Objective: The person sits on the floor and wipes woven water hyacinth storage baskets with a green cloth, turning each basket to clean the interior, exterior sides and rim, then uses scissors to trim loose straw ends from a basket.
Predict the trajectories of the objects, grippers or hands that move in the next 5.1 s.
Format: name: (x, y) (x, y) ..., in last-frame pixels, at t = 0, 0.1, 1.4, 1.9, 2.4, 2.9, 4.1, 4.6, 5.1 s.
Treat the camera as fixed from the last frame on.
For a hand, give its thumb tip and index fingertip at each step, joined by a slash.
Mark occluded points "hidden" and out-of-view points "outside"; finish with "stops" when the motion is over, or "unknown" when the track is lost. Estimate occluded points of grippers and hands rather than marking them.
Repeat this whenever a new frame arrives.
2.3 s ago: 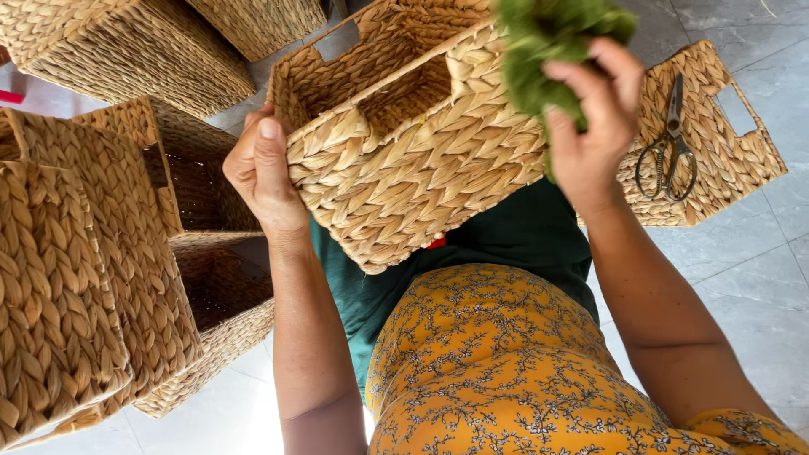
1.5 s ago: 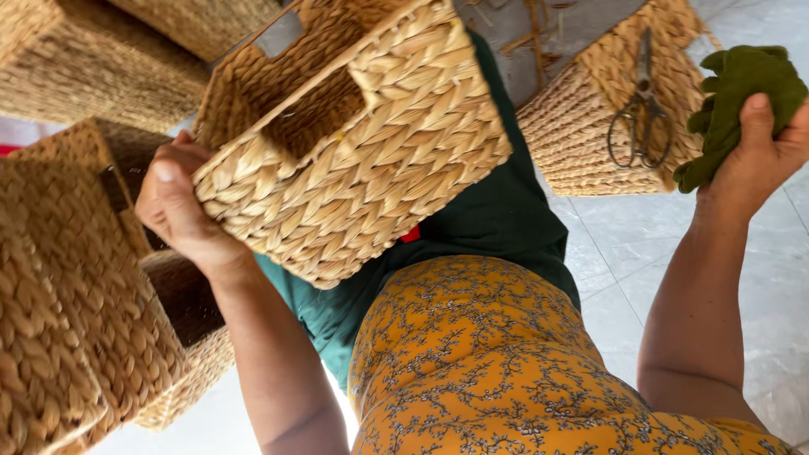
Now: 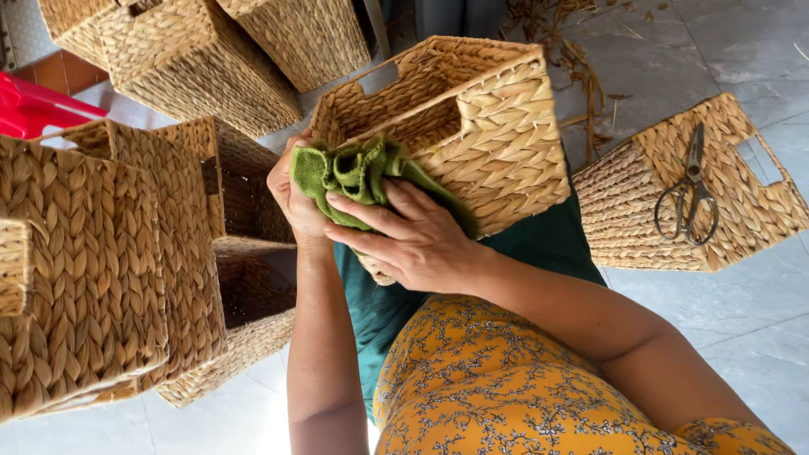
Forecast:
woven water hyacinth basket: (442, 152) (446, 150) (435, 161) (445, 152) (442, 158) (446, 148) (402, 182) (427, 176) (435, 128)
green cloth: (360, 179) (363, 171) (567, 142) (389, 225) (568, 127) (373, 241) (551, 180) (608, 127) (583, 124)
left hand: (301, 145)/(327, 160) (303, 145)/(328, 160) (319, 142)/(332, 166) (320, 137)/(334, 163) (330, 136)/(338, 165) (319, 144)/(338, 168) (438, 95)/(426, 103) (261, 153)/(275, 158) (290, 100)/(305, 110)
right hand: (368, 247)/(337, 226) (378, 231)/(348, 215) (555, 175)/(552, 156) (415, 274)/(386, 264) (543, 166)/(544, 147) (403, 280)/(375, 277) (560, 173)/(560, 147) (607, 100)/(603, 86) (588, 93)/(587, 80)

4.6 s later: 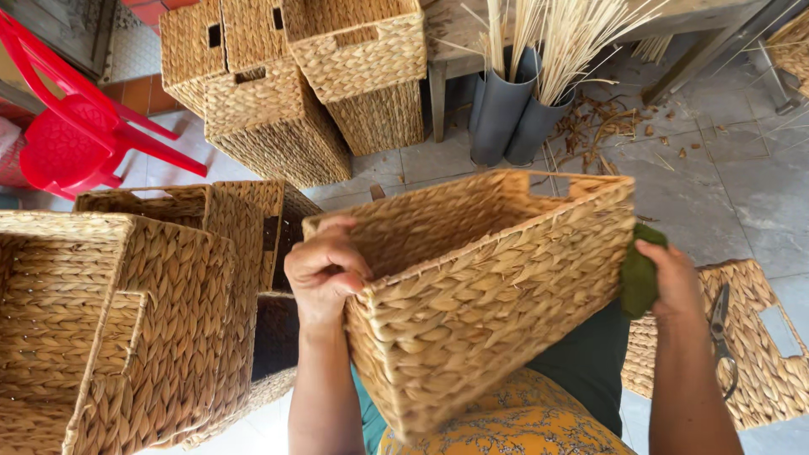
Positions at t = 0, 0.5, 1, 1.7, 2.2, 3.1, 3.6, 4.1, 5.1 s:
woven water hyacinth basket: (474, 291) (483, 238) (483, 232) (474, 232) (478, 227) (478, 225) (467, 230) (479, 233) (477, 225)
green cloth: (641, 268) (617, 260) (383, 250) (560, 209) (393, 262) (383, 262) (580, 191) (380, 247) (379, 238)
left hand: (357, 280)/(358, 271) (362, 191)/(372, 199) (359, 191)/(369, 205) (359, 187)/(367, 203) (349, 190)/(357, 205) (346, 189)/(354, 205) (354, 187)/(360, 205) (345, 187)/(348, 209) (346, 188)/(358, 201)
right hand: (643, 245)/(639, 230) (626, 235)/(626, 222) (390, 298)/(373, 267) (528, 252)/(530, 225) (413, 308)/(390, 286) (390, 311)/(368, 289) (574, 223)/(567, 198) (401, 291)/(378, 265) (383, 290)/(360, 263)

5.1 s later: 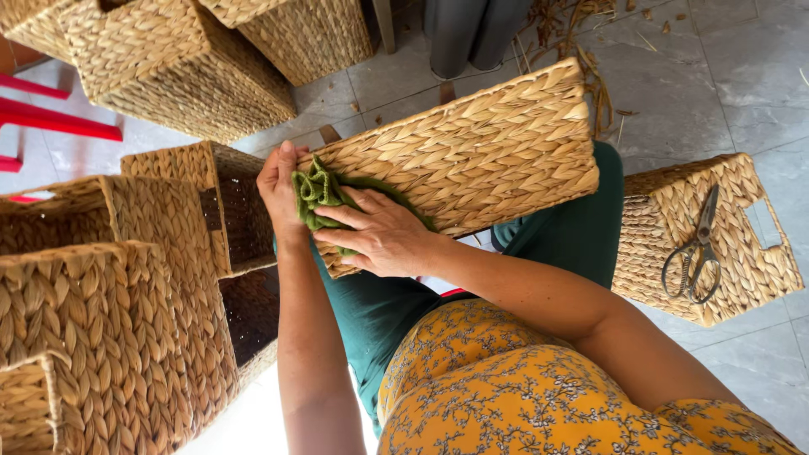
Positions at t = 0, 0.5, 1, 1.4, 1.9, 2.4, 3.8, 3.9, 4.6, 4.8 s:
woven water hyacinth basket: (449, 162) (433, 173) (433, 171) (433, 177) (439, 171) (448, 173) (428, 152) (428, 147) (441, 137) (441, 134)
green cloth: (339, 200) (567, 126) (338, 244) (485, 180) (390, 236) (442, 214) (574, 125) (569, 119) (364, 150) (486, 99)
left hand: (286, 143)/(305, 155) (292, 145)/(308, 156) (280, 145)/(297, 156) (286, 143)/(304, 158) (284, 142)/(301, 153) (292, 138)/(309, 155) (289, 174)/(283, 148) (293, 158)/(290, 135) (298, 138)/(313, 123) (302, 127)/(317, 116)
right hand: (355, 257)/(322, 234) (547, 165)/(546, 134) (359, 293)/(331, 279) (503, 217)/(488, 203) (410, 278)/(383, 266) (470, 244)/(444, 245) (569, 97)/(582, 67) (572, 89)/(584, 62) (385, 172)/(350, 169) (481, 135)/(470, 109)

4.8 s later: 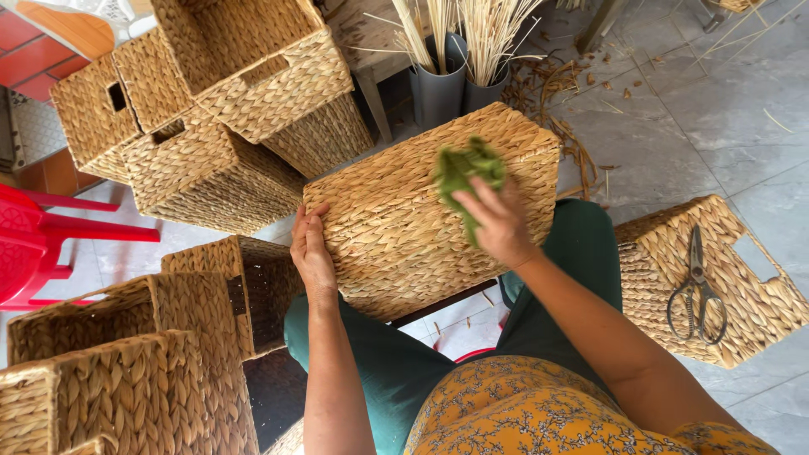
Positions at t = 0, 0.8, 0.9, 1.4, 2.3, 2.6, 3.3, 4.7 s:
green cloth: (468, 177) (357, 232) (403, 206) (473, 189) (524, 194) (382, 274) (516, 214) (400, 269)
left hand: (314, 217)/(326, 206) (303, 213)/(318, 203) (305, 213)/(320, 203) (304, 209)/(319, 201) (308, 205)/(321, 196) (307, 203)/(321, 196) (307, 201)/(321, 193) (300, 205)/(315, 193)
right hand: (469, 206)/(454, 187) (382, 261)/(356, 253) (415, 239)/(398, 233) (456, 223)/(442, 199) (504, 232)/(494, 198) (396, 298)/(366, 293) (494, 248)/(495, 215) (400, 291)/(382, 284)

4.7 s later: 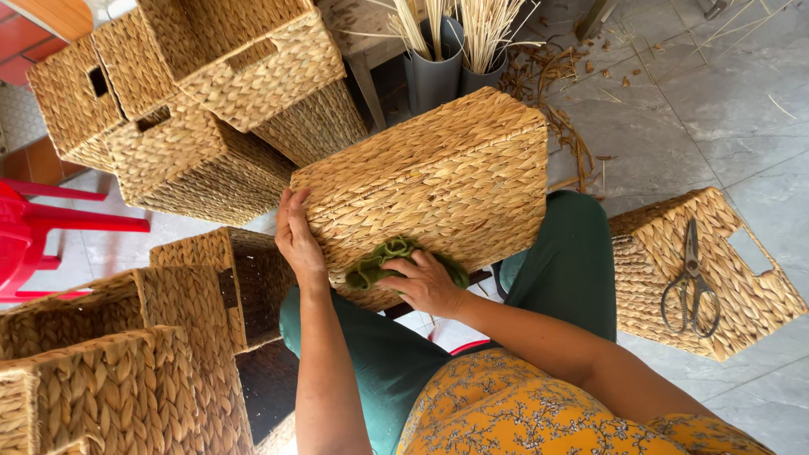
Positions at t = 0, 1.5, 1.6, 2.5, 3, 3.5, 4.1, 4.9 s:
green cloth: (394, 262) (465, 182) (417, 204) (488, 185) (376, 285) (485, 212) (680, 208) (735, 273)
left hand: (291, 197)/(307, 185) (300, 209)/(302, 188) (299, 208)/(301, 189) (297, 209)/(300, 187) (295, 212)/(299, 191) (294, 201)/(299, 180) (279, 213)/(280, 192) (383, 211)/(385, 205)
right hand: (394, 284)/(376, 277) (482, 188)/(481, 164) (426, 213)/(409, 198) (489, 192)/(524, 156) (383, 305)/(351, 300) (502, 230)/(484, 204) (673, 234)/(693, 203) (677, 300)/(693, 284)

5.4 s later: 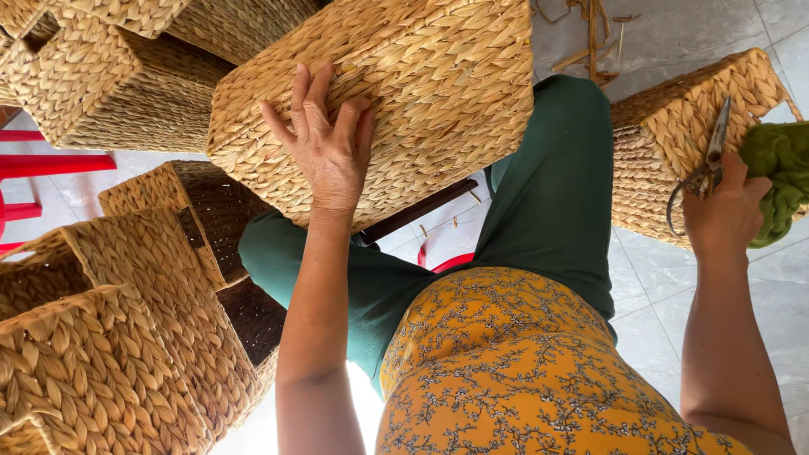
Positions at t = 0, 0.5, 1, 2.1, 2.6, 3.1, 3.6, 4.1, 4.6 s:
woven water hyacinth basket: (379, 104) (379, 104) (379, 104) (379, 104) (379, 104) (385, 109) (396, 103) (407, 108) (409, 140)
dark metal scissors: (709, 167) (701, 166) (525, 153) (448, 126) (605, 68) (567, 42) (586, 46) (600, 31) (615, 34)
left hand: (370, 106)/(363, 112) (368, 105)/(365, 107) (367, 97)/(366, 105) (367, 88)/(365, 94) (186, 121)/(184, 124) (224, 141)/(256, 128) (224, 162)/(258, 130) (248, 185)/(262, 188) (271, 250)/(275, 242)
right hand: (688, 191)/(731, 151) (689, 179)/(687, 169) (537, 182)/(537, 131) (469, 147)/(455, 108) (584, 53)/(595, 23) (548, 10)/outside (569, 42)/(568, 9) (594, 46)/(588, 22) (602, 57)/(594, 35)

